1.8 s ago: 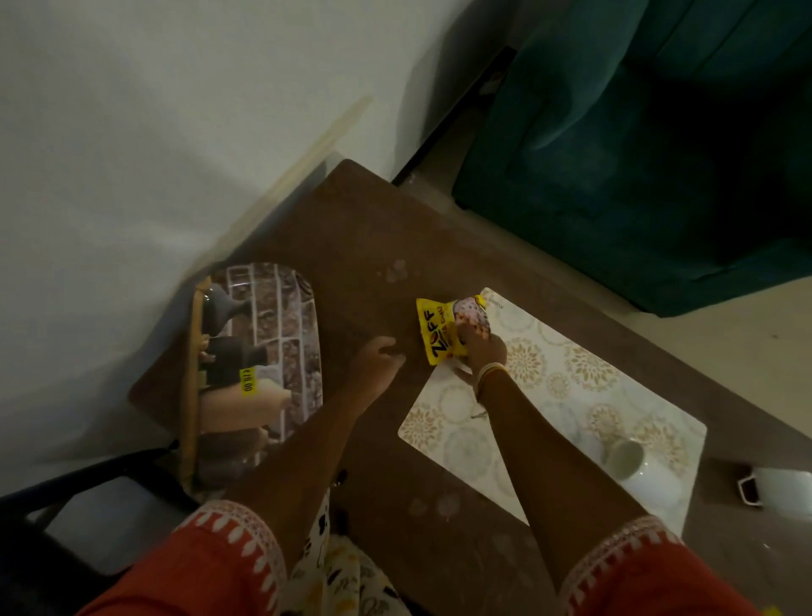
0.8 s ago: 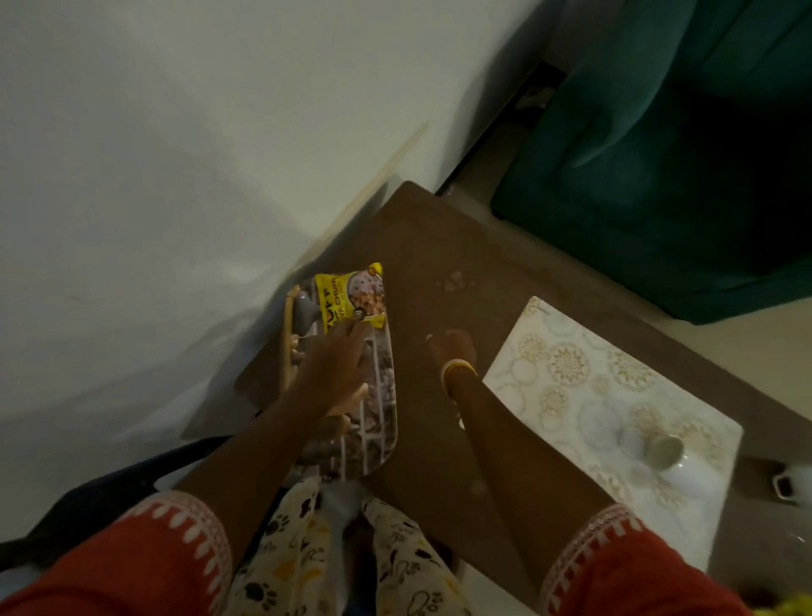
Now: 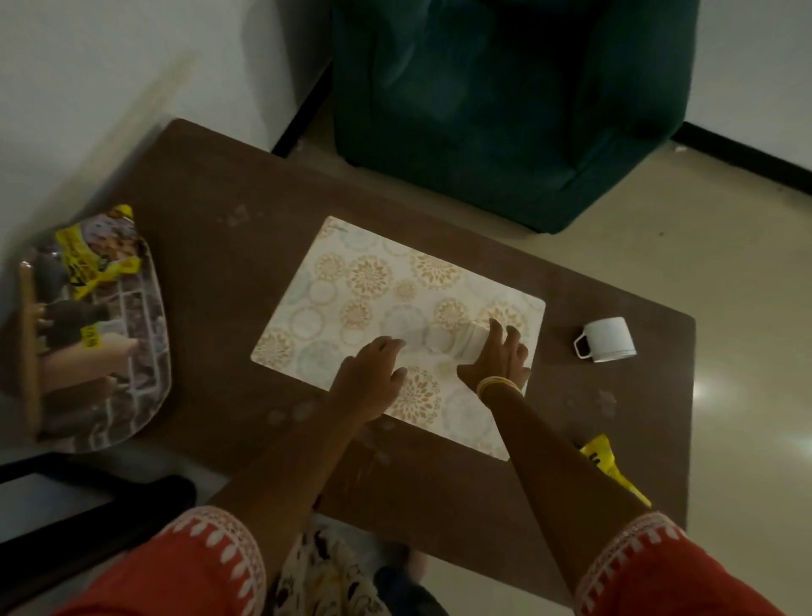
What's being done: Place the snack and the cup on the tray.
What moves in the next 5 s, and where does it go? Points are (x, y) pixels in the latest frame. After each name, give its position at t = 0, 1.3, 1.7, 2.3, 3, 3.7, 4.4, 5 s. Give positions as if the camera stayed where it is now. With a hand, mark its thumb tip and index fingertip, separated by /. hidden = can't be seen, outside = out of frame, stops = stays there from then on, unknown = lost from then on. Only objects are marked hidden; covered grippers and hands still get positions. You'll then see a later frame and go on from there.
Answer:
yellow snack packet: (612, 465) (612, 465) (612, 465) (612, 465) (612, 465) (638, 435) (657, 401) (366, 369)
white cup: (477, 344) (84, 299) (84, 306) (92, 299) stops
white cup: (608, 339) (608, 339) (608, 339) (608, 339) (608, 339) (608, 339) (604, 341) (300, 336)
left hand: (403, 366)/(402, 337) (29, 358)/(31, 338) (42, 354)/(38, 324) (164, 352)/(163, 307) (543, 450)/(533, 410) (591, 397)/(580, 366) (606, 349)/(605, 357) (290, 351)/(300, 358)
right hand: (460, 370)/(492, 325) (65, 328)/(95, 276) (90, 320)/(80, 278) (253, 356)/(264, 295) (573, 472)/(610, 434) (625, 441)/(659, 437) (647, 403)/(672, 402) (353, 386)/(383, 353)

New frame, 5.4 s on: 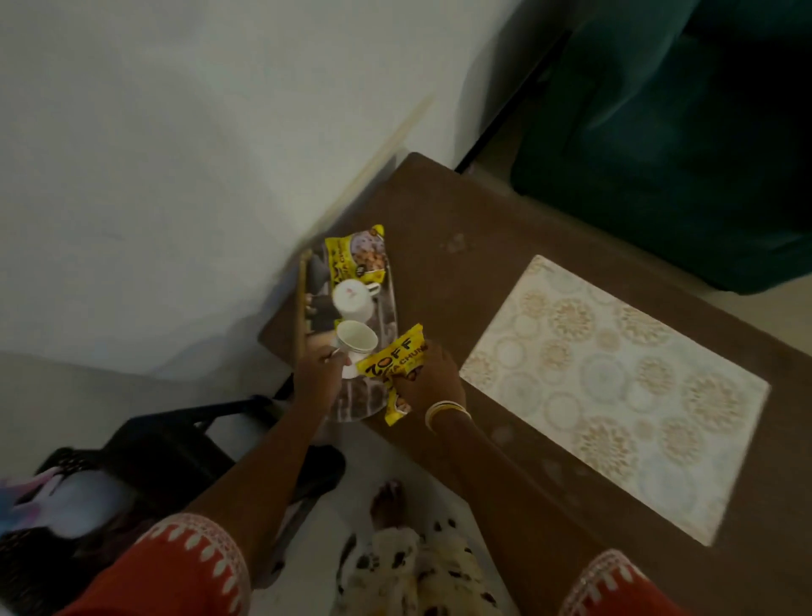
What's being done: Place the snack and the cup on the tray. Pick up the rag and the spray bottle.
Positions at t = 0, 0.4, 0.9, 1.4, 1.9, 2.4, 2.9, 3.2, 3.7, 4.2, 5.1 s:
yellow snack packet: (395, 365) (356, 360) (358, 362) (366, 374) stops
white cup: (354, 345) (317, 330) (310, 327) (318, 335) stops
red checkered rag: (130, 552) (130, 552) (130, 552) (130, 552) (130, 552) (130, 552) (122, 532) (71, 585) (61, 607) (19, 571) (256, 590)
spray bottle with blue and pink nozzle: (74, 503) (74, 503) (74, 503) (74, 503) (74, 503) (74, 503) (74, 503) (74, 503) (64, 499) (168, 566) outside
left hand: (344, 358)/(349, 364) (308, 340)/(315, 349) (316, 342)/(308, 347) (318, 389)/(311, 382) (216, 499)/(213, 481) (99, 576)/(94, 553) (118, 562)/(112, 522) (59, 551)/(79, 537) (42, 560)/(61, 570) outside/(22, 531) outside/(267, 496)
right hand: (395, 379)/(423, 346) (346, 367)/(389, 328) (348, 367)/(388, 338) (357, 408)/(380, 348) (282, 501)/(287, 416) (126, 566)/(130, 524) (128, 548)/(143, 520) (67, 556)/(74, 550) (7, 531)/(37, 473) (36, 542)/(41, 535) (359, 592)/(368, 509)

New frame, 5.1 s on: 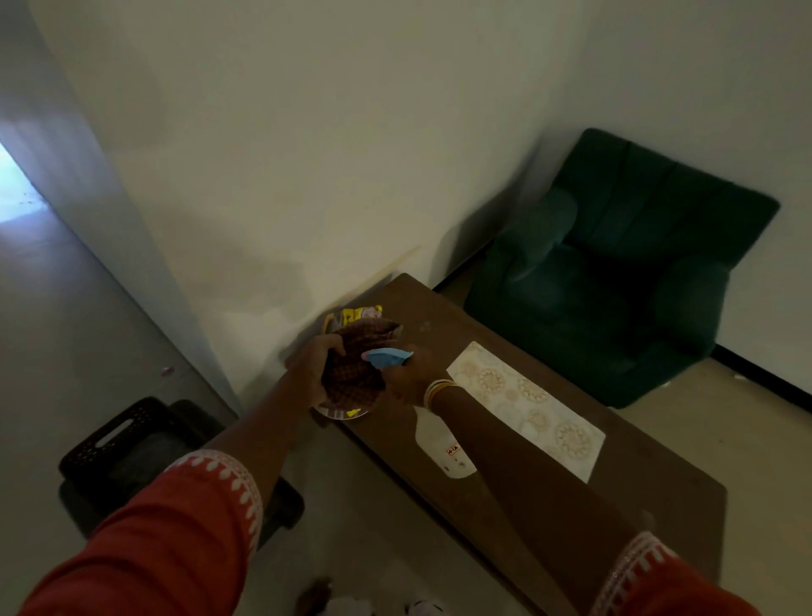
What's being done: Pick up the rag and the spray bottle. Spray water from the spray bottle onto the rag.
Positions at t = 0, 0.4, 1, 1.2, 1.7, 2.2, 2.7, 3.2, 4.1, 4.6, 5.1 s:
red checkered rag: (355, 365) (376, 346) (373, 343) (368, 346) (304, 393) (158, 454) (83, 481) (94, 490) (413, 464) (523, 452) (645, 542)
spray bottle with blue and pink nozzle: (431, 422) (455, 405) (449, 402) (448, 407) (377, 411) (232, 438) (158, 453) (174, 451) (174, 451) (174, 451) hidden
left hand: (349, 349)/(357, 345) (367, 330)/(373, 335) (371, 323)/(374, 324) (356, 330)/(364, 328) (287, 382)/(305, 378) (134, 439)/(153, 438) (62, 462)/(92, 457) (92, 459)/(114, 462) (414, 395)/(411, 413) (551, 423)/(536, 434) (650, 505)/(634, 504)
right hand: (389, 370)/(389, 361) (413, 348)/(413, 338) (412, 349)/(409, 339) (411, 354)/(402, 341) (355, 372)/(359, 367) (200, 396)/(218, 394) (136, 441)/(148, 427) (161, 432)/(177, 419) (422, 418)/(420, 438) (560, 421)/(546, 431) (677, 541)/(669, 522)

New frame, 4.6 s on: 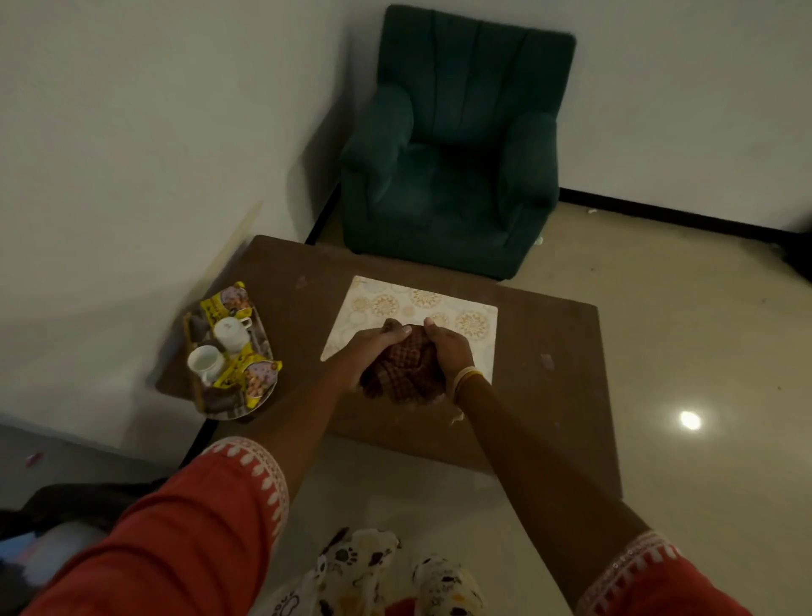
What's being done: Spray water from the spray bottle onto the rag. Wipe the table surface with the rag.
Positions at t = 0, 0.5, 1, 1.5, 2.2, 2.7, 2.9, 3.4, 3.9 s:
red checkered rag: (405, 366) (529, 389) (587, 431) (614, 474) (559, 425) (566, 420) (574, 422) (612, 444) (576, 441)
left hand: (415, 328)/(410, 344) (521, 357)/(512, 362) (576, 402)/(575, 415) (590, 441)/(594, 446) (547, 408)/(541, 402) (535, 406)/(540, 408) (545, 411)/(536, 405) (603, 428)/(597, 421) (550, 424)/(545, 406)
right hand: (427, 321)/(420, 336) (550, 375)/(540, 363) (613, 406)/(605, 405) (637, 438)/(639, 434) (570, 399)/(574, 397) (594, 394)/(589, 393) (608, 404)/(596, 410) (642, 409)/(627, 409) (560, 431)/(572, 402)

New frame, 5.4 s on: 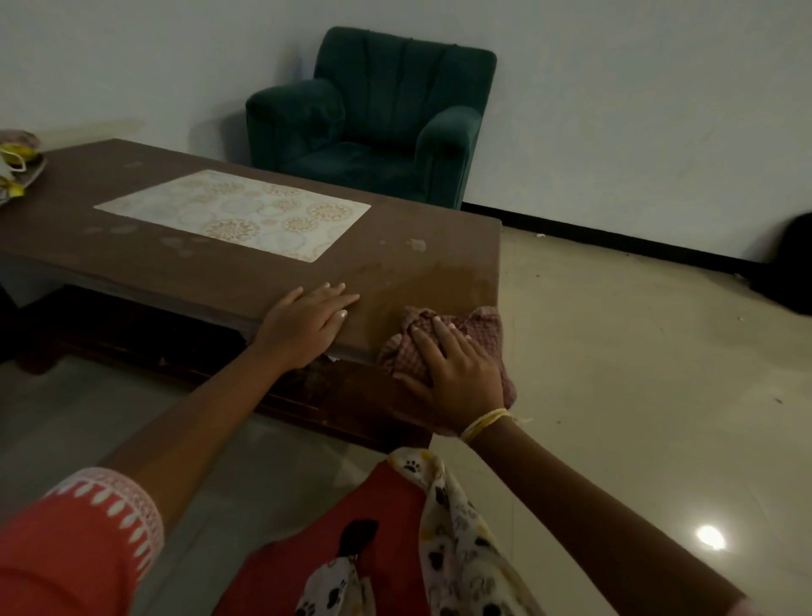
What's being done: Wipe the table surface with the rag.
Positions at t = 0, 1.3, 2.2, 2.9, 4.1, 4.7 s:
red checkered rag: (444, 359) (459, 371) (469, 362) (441, 359) (468, 240) (473, 239)
left hand: (341, 311)/(355, 291) (312, 334)/(317, 298) (311, 333)/(318, 299) (371, 303)/(376, 283) (405, 228)/(402, 213) (403, 227)/(405, 210)
right hand: (397, 372)/(419, 333) (429, 364)/(437, 337) (459, 336)/(468, 303) (448, 318)/(500, 311) (490, 219)/(505, 234) (456, 215)/(466, 211)

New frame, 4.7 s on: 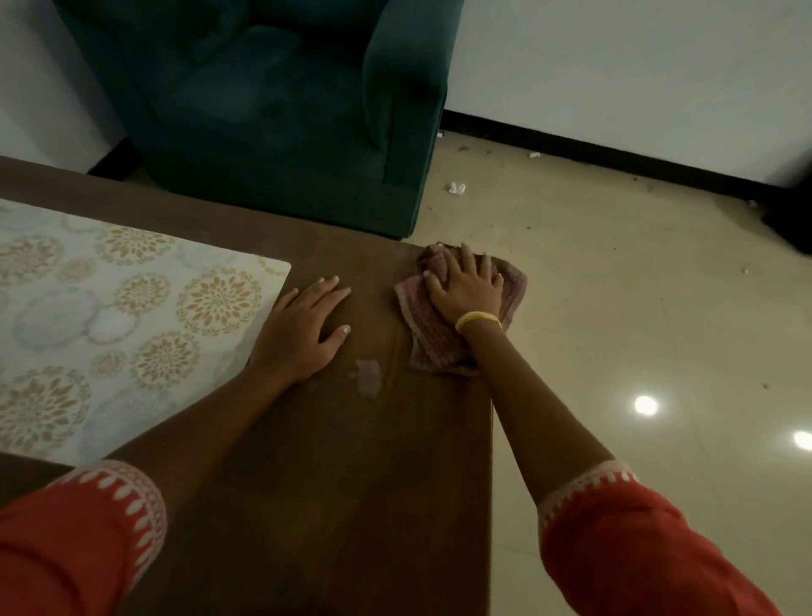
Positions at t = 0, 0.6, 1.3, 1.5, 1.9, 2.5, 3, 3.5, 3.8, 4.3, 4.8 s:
red checkered rag: (454, 309) (415, 340) (370, 383) (374, 280) (379, 276) (322, 259) (429, 278) (325, 398) (333, 320) (331, 302) (280, 615)
left hand: (345, 325)/(347, 284) (299, 308)/(311, 277) (298, 289)/(303, 273) (302, 287)/(303, 261) (301, 285)/(304, 254) (300, 285)/(295, 261) (301, 283)/(300, 251) (230, 316)/(243, 293) (235, 325)/(235, 288) (215, 345)/(239, 313) (117, 593)/(129, 536)
right hand: (429, 275)/(443, 251) (370, 326)/(370, 278) (324, 348)/(333, 302) (332, 249)/(356, 237) (364, 233)/(390, 254) (301, 231)/(317, 224) (416, 240)/(445, 252) (280, 408)/(262, 355) (280, 317)/(274, 274) (279, 303)/(296, 263) outside/(207, 546)

